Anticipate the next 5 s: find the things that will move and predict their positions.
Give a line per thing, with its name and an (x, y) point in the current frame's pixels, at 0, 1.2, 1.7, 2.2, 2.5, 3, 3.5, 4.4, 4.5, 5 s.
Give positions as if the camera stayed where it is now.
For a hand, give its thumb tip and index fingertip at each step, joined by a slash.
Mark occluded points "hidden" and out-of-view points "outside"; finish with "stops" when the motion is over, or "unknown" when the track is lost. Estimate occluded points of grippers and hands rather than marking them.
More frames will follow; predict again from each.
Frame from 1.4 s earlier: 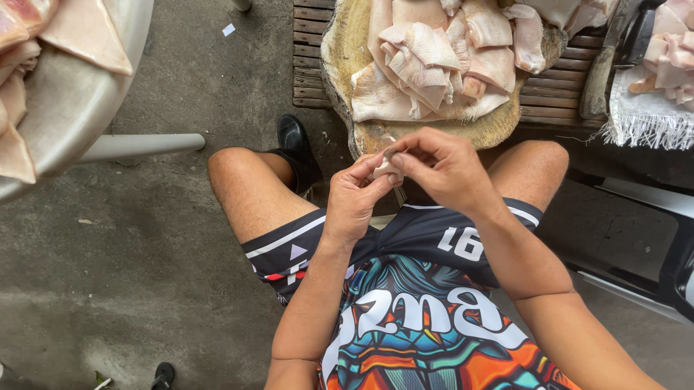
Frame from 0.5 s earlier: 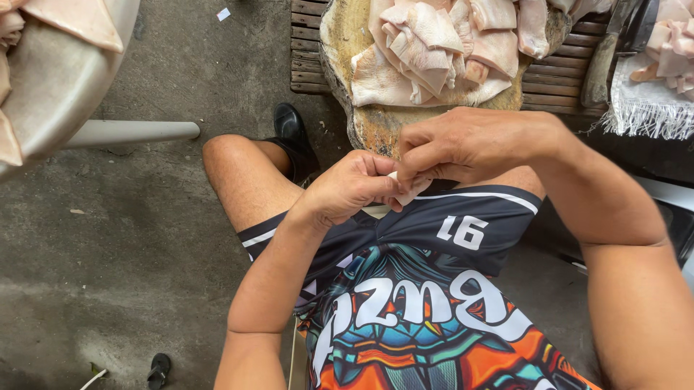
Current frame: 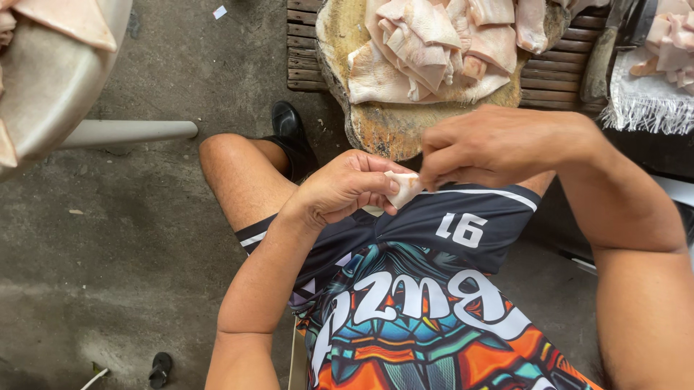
small metal razor blade: hidden (437, 176) (433, 176) (424, 191) (411, 192) hidden hidden outside outside (411, 181)
small scrap of pork skin: (403, 187) (412, 184) (389, 172) (348, 167) (353, 165) (354, 162) (353, 145) hidden hidden hidden
left hand: (393, 184)/(411, 178) (402, 180)/(422, 174) (378, 172)/(396, 162) (337, 172)/(353, 156) (344, 168)/(362, 150) (338, 161)/(361, 145) (347, 155)/(365, 139) outside outside (394, 173)/(386, 153)
right hand: (448, 191)/(425, 189) (455, 203)/(442, 202) (446, 176)/(436, 170) (431, 195)/(427, 186) (418, 202)/(410, 181) (416, 183)/(408, 175) (431, 198)/(410, 194) outside outside (426, 188)/(420, 143)

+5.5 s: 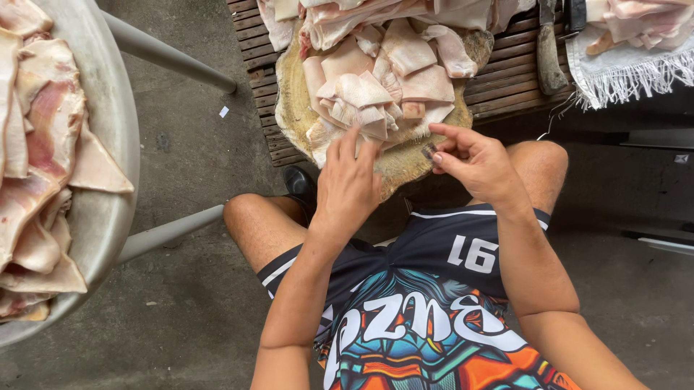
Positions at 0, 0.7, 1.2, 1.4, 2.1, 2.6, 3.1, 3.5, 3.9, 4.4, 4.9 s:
small metal razor blade: (430, 154) (493, 144) (447, 173) (421, 178) (384, 177) hidden hidden hidden hidden hidden hidden
narrow strip of pork skin: (452, 51) (447, 25) (359, 178) (361, 174) (367, 169) (379, 182) (377, 186) (381, 183) (379, 180) stops
left hand: (373, 176)/(372, 150) (480, 24)/(486, 16) (346, 144)/(350, 144) (346, 166)/(340, 142) (355, 166)/(349, 150) (364, 169)/(375, 166) (343, 169)/(360, 170) (347, 164)/(365, 169) (345, 161)/(364, 165) (344, 160)/(363, 162) (342, 160)/(364, 159)
right hand: (437, 158)/(431, 128) (502, 144)/(489, 124) (456, 174)/(437, 155) (429, 183)/(414, 165) (391, 178)/(383, 173) (386, 214)/(379, 211) (362, 169)/(356, 165) (370, 178)/(365, 175) (369, 181)/(364, 177) (374, 192)/(367, 188) (378, 210)/(372, 203)

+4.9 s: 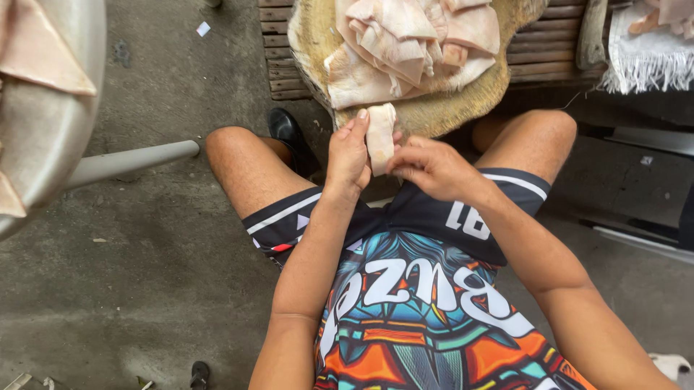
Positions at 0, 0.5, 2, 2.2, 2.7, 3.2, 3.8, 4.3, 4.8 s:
narrow strip of pork skin: (381, 138) (380, 139) (376, 124) stops
left hand: (363, 114)/(382, 116) (363, 115)/(383, 116) (365, 114)/(376, 102) (364, 117)/(372, 105) stops
right hand: (396, 168)/(391, 161) (395, 170)/(390, 164) (405, 145)/(399, 138) (391, 150)/(386, 143) (389, 167)/(384, 160) (399, 157)/(394, 151) (387, 130)/(384, 123) (387, 158)/(382, 152) (384, 166)/(379, 159)

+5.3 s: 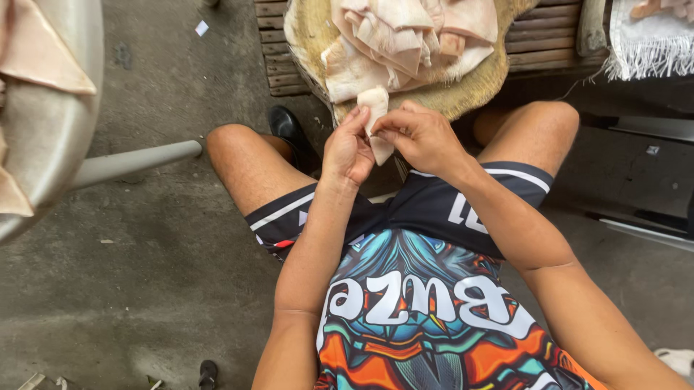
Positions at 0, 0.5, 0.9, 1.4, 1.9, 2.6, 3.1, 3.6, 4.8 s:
narrow strip of pork skin: (376, 124) (375, 126) (374, 124) (374, 126) (374, 126) (373, 126) (373, 128) outside hidden
wide tapered piece of pork skin: outside outside outside outside outside outside outside outside (391, 54)
left hand: (363, 107)/(372, 98) (362, 108)/(372, 97) (361, 106)/(373, 96) (361, 104)/(375, 96) (358, 109)/(379, 103) (358, 107)/(376, 100) (355, 108)/(376, 101) outside (380, 9)/outside
right hand: (383, 145)/(378, 138) (381, 148)/(376, 142) (383, 147)/(378, 140) (390, 132)/(381, 124) (386, 127)/(383, 121) (393, 143)/(382, 137) (399, 168)/(391, 164) (496, 81)/(483, 79) (490, 34)/(475, 31)

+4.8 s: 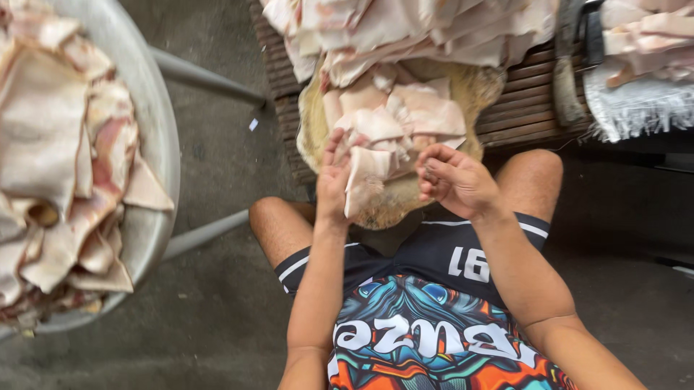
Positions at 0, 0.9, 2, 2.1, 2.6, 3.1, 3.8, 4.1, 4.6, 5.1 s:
wide tapered piece of pork skin: (367, 177) (365, 213) (383, 223) (383, 224) (378, 218) (374, 218) stops
left hand: (350, 156)/(344, 131) (325, 221)/(359, 184) (361, 202)/(380, 188) (356, 204)/(372, 187) (363, 204)/(382, 190) (352, 203)/(367, 185) (363, 206)/(373, 189) (366, 209)/(372, 197) (366, 206)/(371, 197) (354, 205)/(367, 196)
right hand: (434, 160)/(424, 158) (371, 224)/(363, 217) (380, 211)/(373, 205) (377, 213)/(371, 206) (371, 234)/(364, 230) (379, 224)/(374, 218) (386, 218)/(381, 214) (385, 216)/(377, 211) (382, 223)/(376, 218) (376, 225)/(369, 221)

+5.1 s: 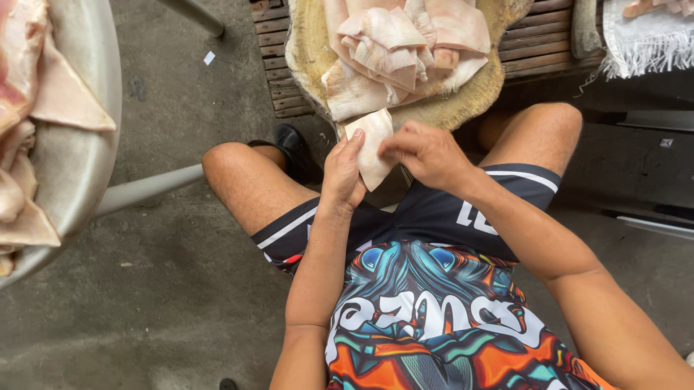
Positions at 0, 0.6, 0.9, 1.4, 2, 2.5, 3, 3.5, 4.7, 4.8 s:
wide tapered piece of pork skin: (372, 147) (378, 150) (379, 151) (372, 149) (374, 149) (366, 152) (360, 141) (359, 139) (372, 139) (373, 139)
left hand: (359, 131)/(372, 122) (362, 133)/(377, 124) (362, 132)/(380, 125) (357, 132)/(381, 126) (357, 131)/(387, 122) (374, 141)/(377, 128) (362, 127)/(368, 122) (364, 127)/(370, 120) (347, 134)/(373, 132) (348, 130)/(374, 125)
right hand: (390, 152)/(382, 147) (394, 154)/(386, 149) (394, 154)/(389, 146) (389, 171)/(384, 165) (397, 156)/(391, 150) (411, 147)/(405, 141) (385, 147)/(379, 142) (389, 161)/(381, 154) (387, 150)/(377, 142) (392, 146)/(378, 140)

